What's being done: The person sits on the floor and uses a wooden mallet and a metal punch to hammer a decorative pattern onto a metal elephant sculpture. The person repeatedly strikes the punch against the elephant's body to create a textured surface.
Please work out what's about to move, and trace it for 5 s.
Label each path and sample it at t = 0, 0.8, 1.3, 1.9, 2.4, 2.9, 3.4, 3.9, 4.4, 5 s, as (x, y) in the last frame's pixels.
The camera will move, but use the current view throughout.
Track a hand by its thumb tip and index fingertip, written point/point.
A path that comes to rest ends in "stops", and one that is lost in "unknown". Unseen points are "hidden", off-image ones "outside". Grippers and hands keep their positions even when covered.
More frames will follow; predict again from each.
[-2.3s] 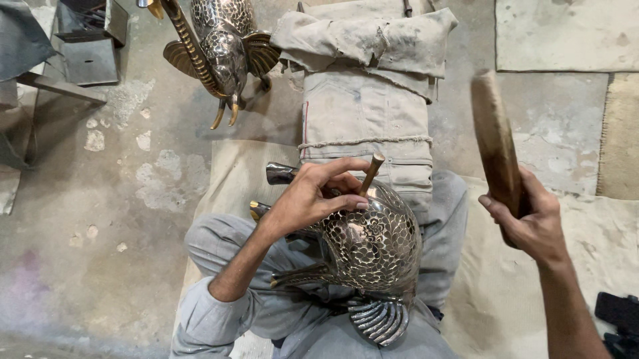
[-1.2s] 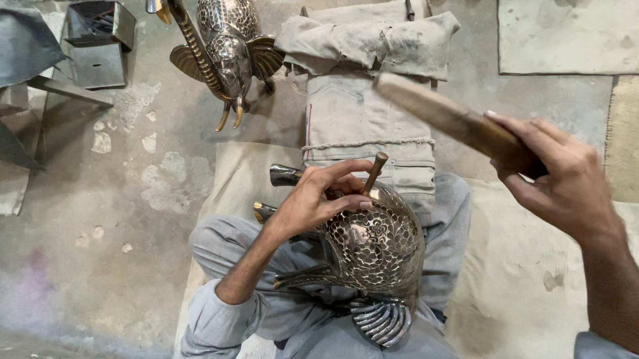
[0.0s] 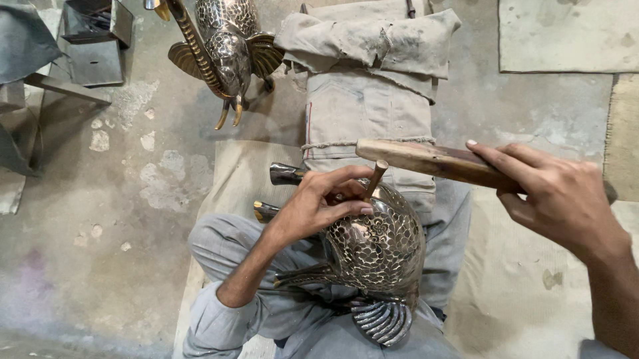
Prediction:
wooden mallet stick: (469, 168) (454, 171) (463, 135) (458, 104) (452, 124) (447, 139) (448, 141) (464, 109) (461, 97) (449, 147)
metal punch: (375, 179) (371, 166) (375, 165) (373, 165) (375, 169) (375, 165) (376, 166) (376, 165) (377, 168) (377, 170)
left hand: (366, 208)/(373, 171) (368, 197)/(372, 158) (371, 194)/(374, 161) (369, 194)/(371, 163) (371, 198)/(372, 164) (370, 194)/(374, 163) (371, 196)/(374, 163) (373, 194)/(376, 156) (372, 197)/(374, 162) (373, 196)/(376, 163)
right hand: (497, 188)/(475, 150) (484, 197)/(467, 153) (494, 171)/(487, 128) (483, 159)/(474, 116) (476, 165)/(470, 118) (491, 160)/(466, 119) (482, 165)/(468, 123) (491, 159)/(486, 109) (482, 154)/(481, 106) (491, 163)/(478, 127)

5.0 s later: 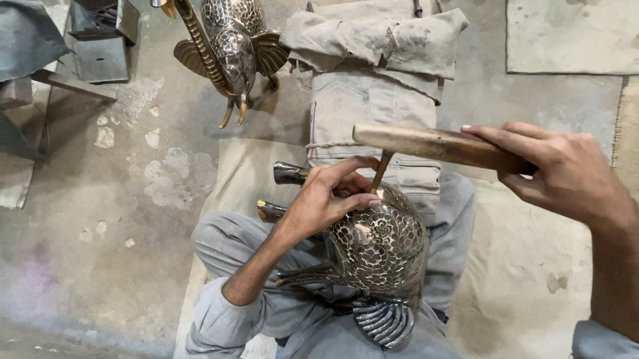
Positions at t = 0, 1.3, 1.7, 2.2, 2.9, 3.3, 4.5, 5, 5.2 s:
wooden mallet stick: (454, 149) (470, 120) (465, 153) (486, 105) (456, 179) (461, 185) (505, 158) (497, 168) (477, 179)
metal punch: (381, 171) (380, 171) (377, 169) (378, 165) (370, 152) (385, 159) (407, 182) stops
left hand: (377, 197)/(380, 164) (370, 200)/(377, 161) (372, 195)/(375, 159) (374, 195)/(378, 158) (370, 183)/(370, 149) (381, 189)/(384, 153) (385, 207)/(412, 171) stops
right hand: (496, 165)/(484, 128) (501, 172)/(491, 127) (502, 183)/(489, 139) (491, 169)/(494, 119) (480, 203)/(452, 161) (482, 209)/(456, 166) (499, 200)/(516, 156) (502, 200)/(512, 163) (500, 206)/(502, 165)

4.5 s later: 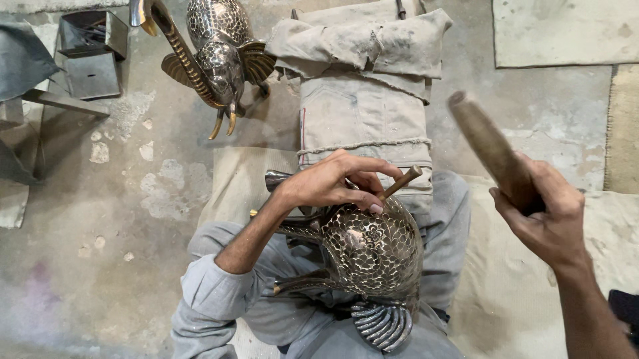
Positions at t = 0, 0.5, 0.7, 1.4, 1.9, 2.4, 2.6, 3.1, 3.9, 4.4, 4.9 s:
wooden mallet stick: (496, 155) (489, 164) (470, 177) (491, 167) (497, 167) (504, 163) (519, 158) (491, 174) (490, 173) (471, 183) (472, 182)
right hand: (493, 197)/(506, 152) (496, 196)/(504, 159) (495, 202)/(494, 162) (491, 198)/(501, 163) (491, 198)/(502, 162) (489, 196)/(504, 169) (492, 198)/(506, 159) (493, 194)/(503, 163) (506, 197)/(511, 156) (494, 202)/(493, 168) (497, 200)/(494, 165)

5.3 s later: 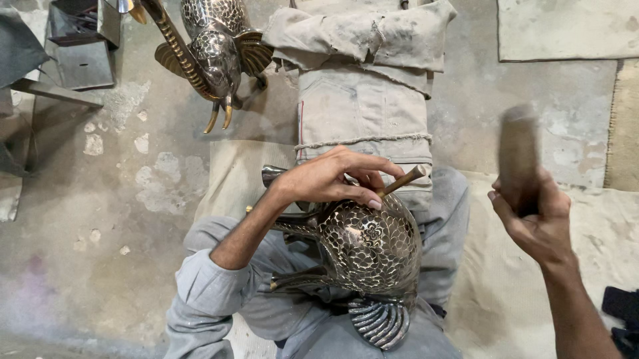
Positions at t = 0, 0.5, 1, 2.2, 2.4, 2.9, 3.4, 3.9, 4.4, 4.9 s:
wooden mallet stick: (519, 163) (498, 161) (465, 165) (480, 134) (472, 147) (471, 132) (486, 122) (470, 152) (479, 147) (493, 127)
metal punch: (402, 182) (402, 175) (391, 160) (390, 159) (392, 156) stops
left hand: (380, 206)/(407, 173) (379, 201)/(404, 166) (377, 188)/(390, 154) (378, 191)/(389, 156) (377, 188)/(389, 152) stops
right hand: (494, 194)/(506, 169) (498, 195)/(509, 166) (488, 200)/(488, 160) (496, 176)/(493, 129) (495, 182)/(485, 134) (483, 175)/(482, 131) (485, 176)/(490, 130) (498, 184)/(488, 135) (497, 180)/(502, 133) (495, 181)/(502, 132)

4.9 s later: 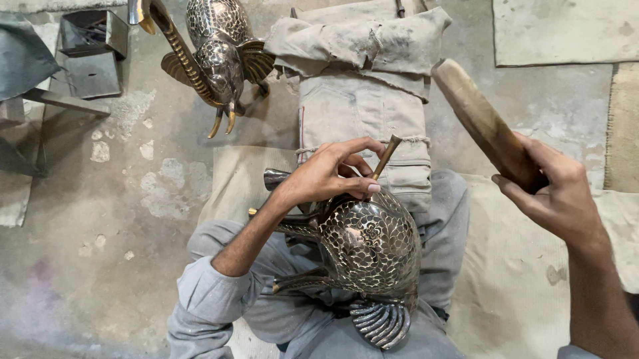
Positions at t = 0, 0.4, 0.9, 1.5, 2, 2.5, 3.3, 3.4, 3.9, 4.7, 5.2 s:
wooden mallet stick: (490, 130) (496, 149) (480, 161) (480, 152) (469, 158) (476, 155) (495, 153) (475, 165) (506, 149) (485, 167) (506, 149)
metal punch: (386, 158) (396, 155) (418, 174) stops
left hand: (377, 188)/(385, 155) (391, 186)/(400, 148) (408, 206)/(416, 172) (413, 204)/(421, 173) (412, 203)/(420, 173) (411, 204)/(417, 175) (410, 202)/(419, 171) (410, 201)/(419, 170) (408, 201)/(418, 171) (408, 206)/(414, 175) (408, 201)/(419, 168)
right hand: (494, 182)/(498, 134) (473, 193)/(489, 156) (452, 205)/(460, 193) (456, 191)/(467, 190) (470, 191)/(481, 180) (476, 195)/(482, 178) (478, 196)/(482, 179) (478, 201)/(482, 183) (481, 195)/(485, 175) (475, 202)/(485, 192) (490, 196)/(496, 157)

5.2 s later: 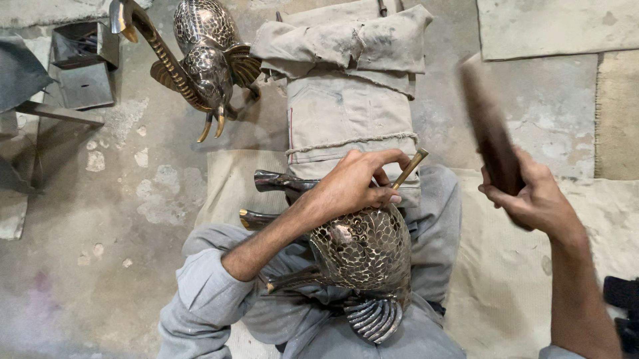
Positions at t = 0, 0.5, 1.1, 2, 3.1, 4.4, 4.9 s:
wooden mallet stick: (494, 142) (492, 152) (502, 148) (464, 167) (470, 159) (459, 165) (458, 165)
right hand: (480, 189)/(485, 150) (473, 192)/(481, 164) (478, 193)/(485, 159) (476, 197)/(479, 169) (474, 196)/(475, 167) (471, 195)/(473, 170) (468, 199)/(468, 169)

